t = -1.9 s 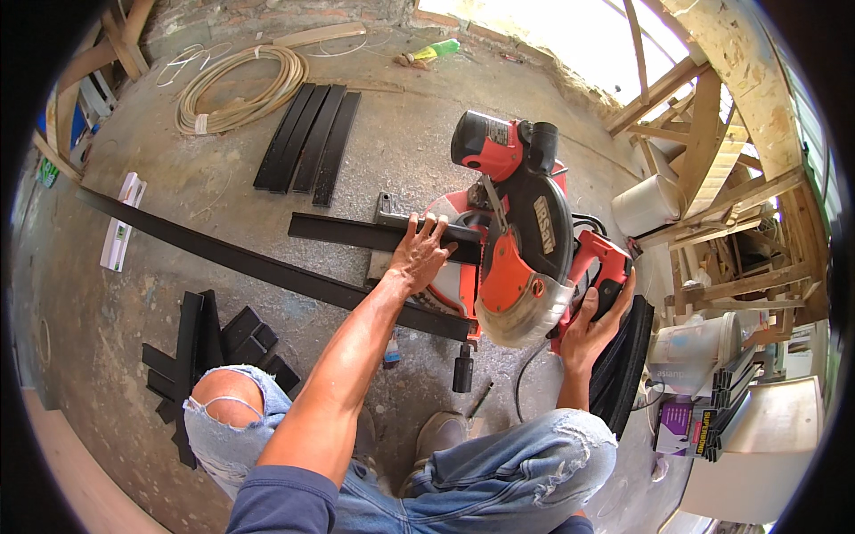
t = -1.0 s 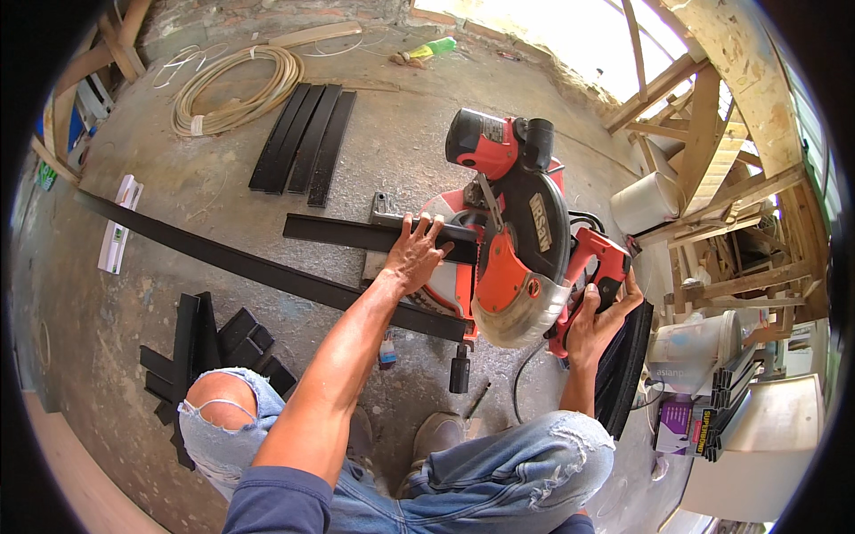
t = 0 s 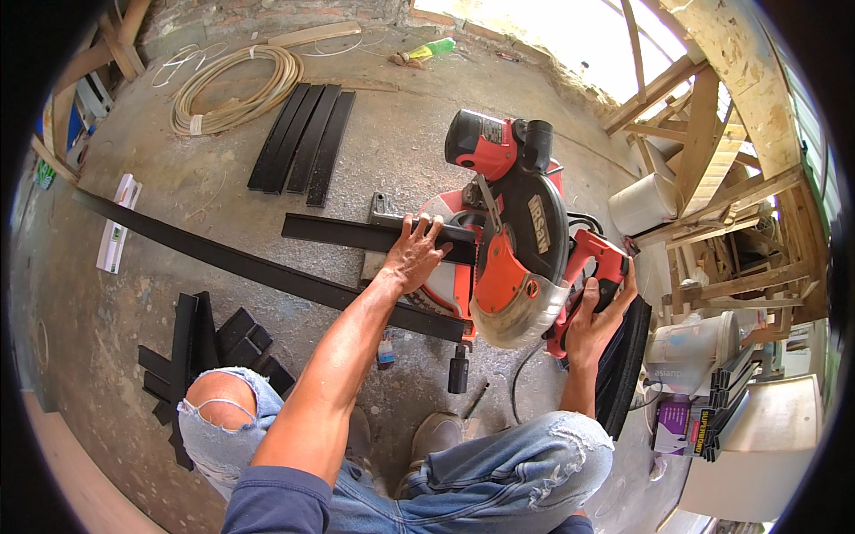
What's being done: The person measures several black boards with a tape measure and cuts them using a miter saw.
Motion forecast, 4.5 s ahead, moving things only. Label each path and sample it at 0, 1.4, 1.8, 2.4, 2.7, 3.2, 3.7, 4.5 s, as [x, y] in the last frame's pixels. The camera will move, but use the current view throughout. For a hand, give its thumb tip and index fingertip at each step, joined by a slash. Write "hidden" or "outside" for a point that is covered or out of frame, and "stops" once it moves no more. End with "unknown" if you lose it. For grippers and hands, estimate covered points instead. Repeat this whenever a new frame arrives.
right hand: [596, 280]/[632, 259] [637, 244]/[603, 230] stops

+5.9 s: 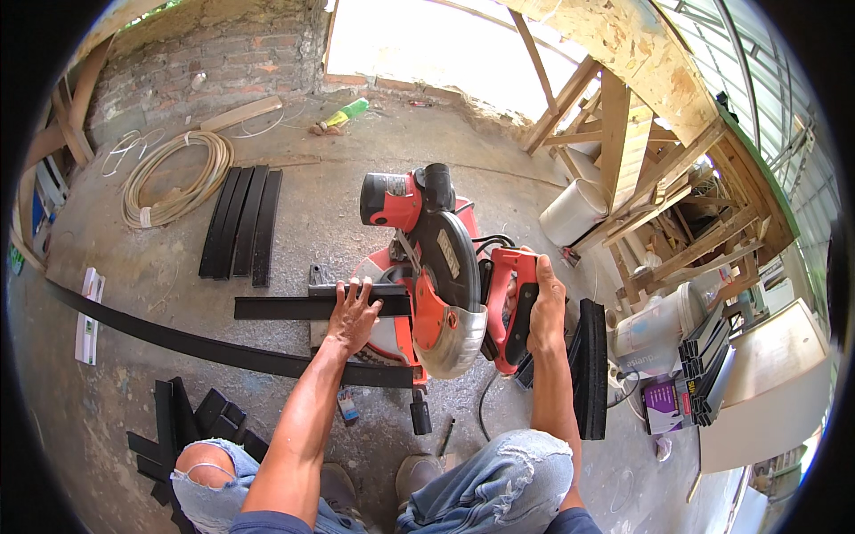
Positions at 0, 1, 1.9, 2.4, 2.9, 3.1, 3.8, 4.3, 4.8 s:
red and black miter saw: [442, 268] [442, 270] [438, 276] [437, 277] [435, 279] [435, 280] [433, 283] [431, 285] [437, 279]
right hand: [546, 256]/[521, 251] [547, 259]/[519, 254] [543, 270]/[520, 261] [542, 279]/[518, 266] [540, 285]/[517, 273] [539, 288]/[517, 275] [536, 302]/[516, 285] [532, 315]/[513, 294] [540, 288]/[518, 275]

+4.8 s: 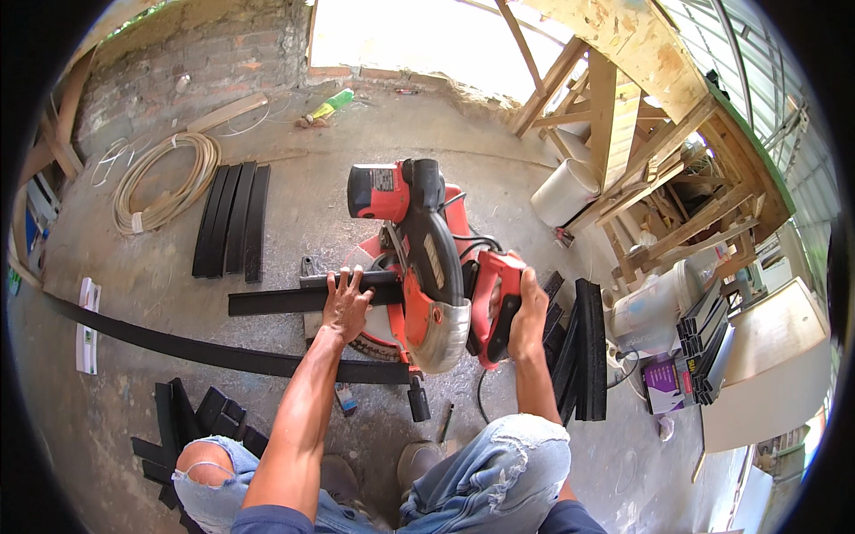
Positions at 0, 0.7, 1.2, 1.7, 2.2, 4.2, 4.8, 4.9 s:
short black board: [315, 299] [315, 298] [317, 296] [304, 298] [231, 213] [235, 229] [214, 241] [218, 241]
red and black miter saw: [427, 264] [428, 269] [437, 204] [431, 192] stops
black and yellow tape measure: hidden hidden hidden hidden [487, 456] [387, 280] [387, 299] [383, 304]
left hand: [368, 309]/[370, 291] [369, 307]/[371, 290] [358, 305]/[357, 286] [265, 291]/[252, 305] [193, 146]/[203, 158] [256, 197]/[252, 188] [128, 218]/[207, 182] [135, 219]/[221, 182]
right hand: [532, 269]/[509, 257] [532, 285]/[509, 268] [525, 170]/[503, 188] [535, 275]/[521, 262] [526, 449]/[527, 443] [385, 297]/[389, 240] [383, 314]/[373, 279] [379, 319]/[369, 282]

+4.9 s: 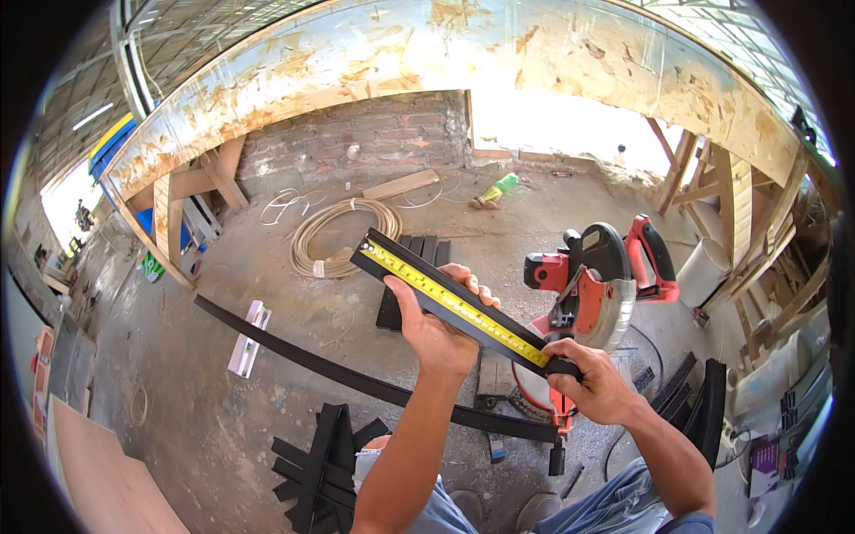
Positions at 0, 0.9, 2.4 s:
short black board: [457, 311] [421, 312] [323, 333]
black and yellow tape measure: [564, 367] [614, 361] [662, 350]
left hand: [383, 281]/[463, 271] [291, 280]/[348, 263] [213, 309]/[248, 296]
right hand: [557, 378]/[553, 352] [601, 376]/[597, 338] [654, 357]/[657, 328]

